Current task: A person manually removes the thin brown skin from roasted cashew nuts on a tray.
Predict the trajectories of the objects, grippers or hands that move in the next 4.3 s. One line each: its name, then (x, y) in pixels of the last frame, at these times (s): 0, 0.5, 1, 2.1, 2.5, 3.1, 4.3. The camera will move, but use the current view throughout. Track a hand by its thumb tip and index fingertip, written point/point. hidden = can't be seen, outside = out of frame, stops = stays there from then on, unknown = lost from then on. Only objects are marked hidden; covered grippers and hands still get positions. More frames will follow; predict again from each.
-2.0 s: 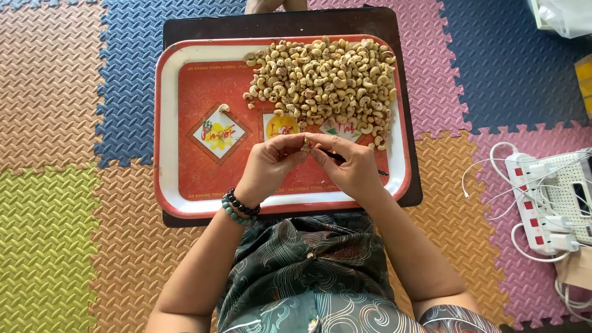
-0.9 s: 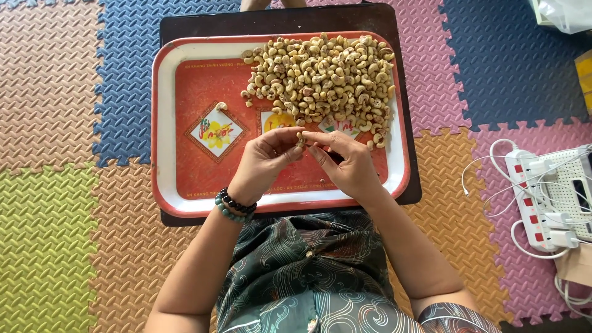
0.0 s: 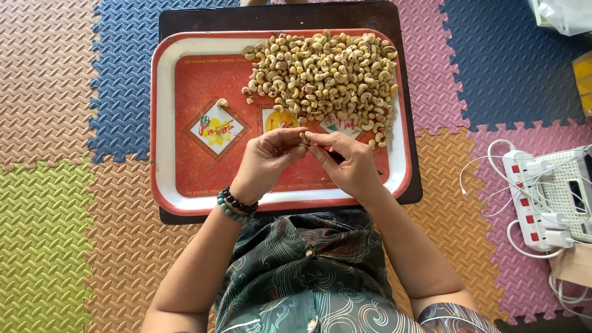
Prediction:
left hand: (306, 149)/(305, 130) (303, 149)/(305, 131) (302, 149)/(305, 131) (299, 140)/(298, 133) stops

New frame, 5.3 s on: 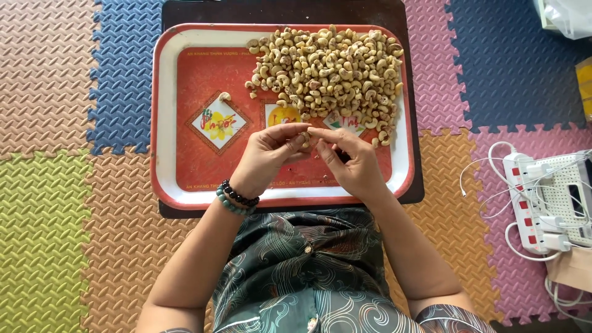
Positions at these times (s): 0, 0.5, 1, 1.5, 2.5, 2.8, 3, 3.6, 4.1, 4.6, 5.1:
left hand: (302, 136)/(307, 124) (310, 145)/(308, 118) (308, 145)/(306, 123) (304, 144)/(306, 125) (305, 145)/(302, 119) (306, 145)/(304, 123) (306, 145)/(305, 125) (311, 149)/(308, 127) (312, 148)/(308, 127) (300, 133)/(303, 128) (299, 134)/(303, 127)

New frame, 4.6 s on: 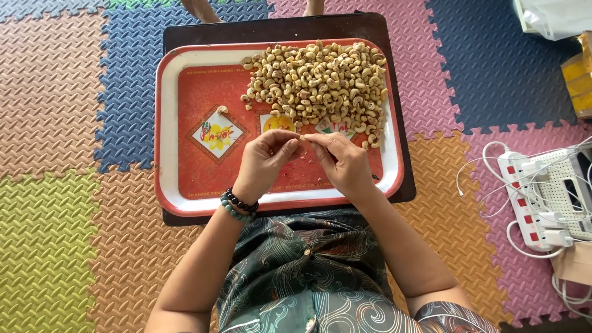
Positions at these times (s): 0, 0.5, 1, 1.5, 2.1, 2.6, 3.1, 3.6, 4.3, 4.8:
left hand: (295, 141)/(297, 135) (294, 142)/(297, 134) (296, 141)/(300, 137) (291, 139)/(295, 130) (299, 151)/(299, 132) (301, 152)/(302, 135) stops

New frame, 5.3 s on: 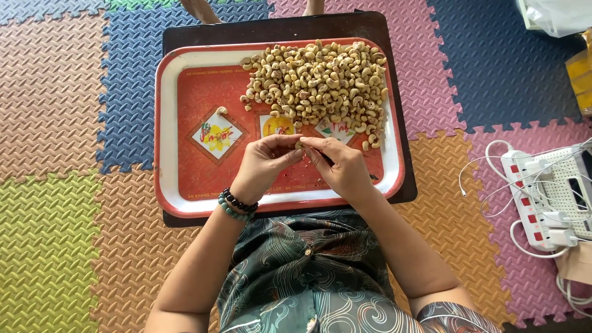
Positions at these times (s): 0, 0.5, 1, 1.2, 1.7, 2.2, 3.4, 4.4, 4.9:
cashew nut: (299, 145) (301, 142) (298, 142) (296, 139) (242, 113) (196, 91) stops
cashew nut: (221, 110) (221, 110) (221, 110) (221, 110) (221, 110) hidden (301, 141) stops
left hand: (304, 152)/(301, 137) (299, 145)/(300, 133) (303, 150)/(296, 138) (299, 147)/(291, 125) (213, 103)/(209, 94) (226, 117)/(223, 111) (294, 142)/(300, 132) (295, 143)/(297, 133) (300, 149)/(300, 129)
right hand: (306, 149)/(300, 141) (304, 148)/(301, 134) (311, 145)/(303, 140) (308, 145)/(303, 134) (310, 147)/(303, 140) (317, 141)/(308, 131) (309, 149)/(302, 145) (309, 143)/(302, 131) (307, 145)/(299, 133)

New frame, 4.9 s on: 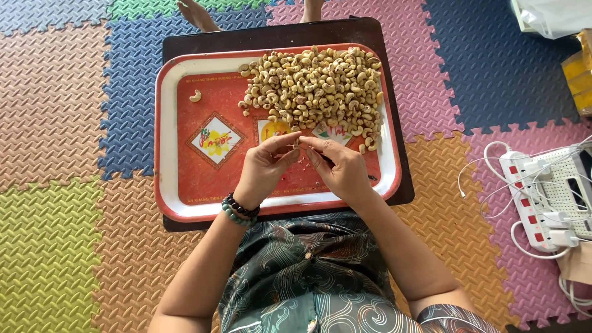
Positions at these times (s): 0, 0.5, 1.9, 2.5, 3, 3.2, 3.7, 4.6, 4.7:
right hand: (304, 148)/(297, 136) (302, 154)/(301, 139) (300, 154)/(295, 142) (301, 153)/(296, 141) (307, 150)/(300, 146) stops

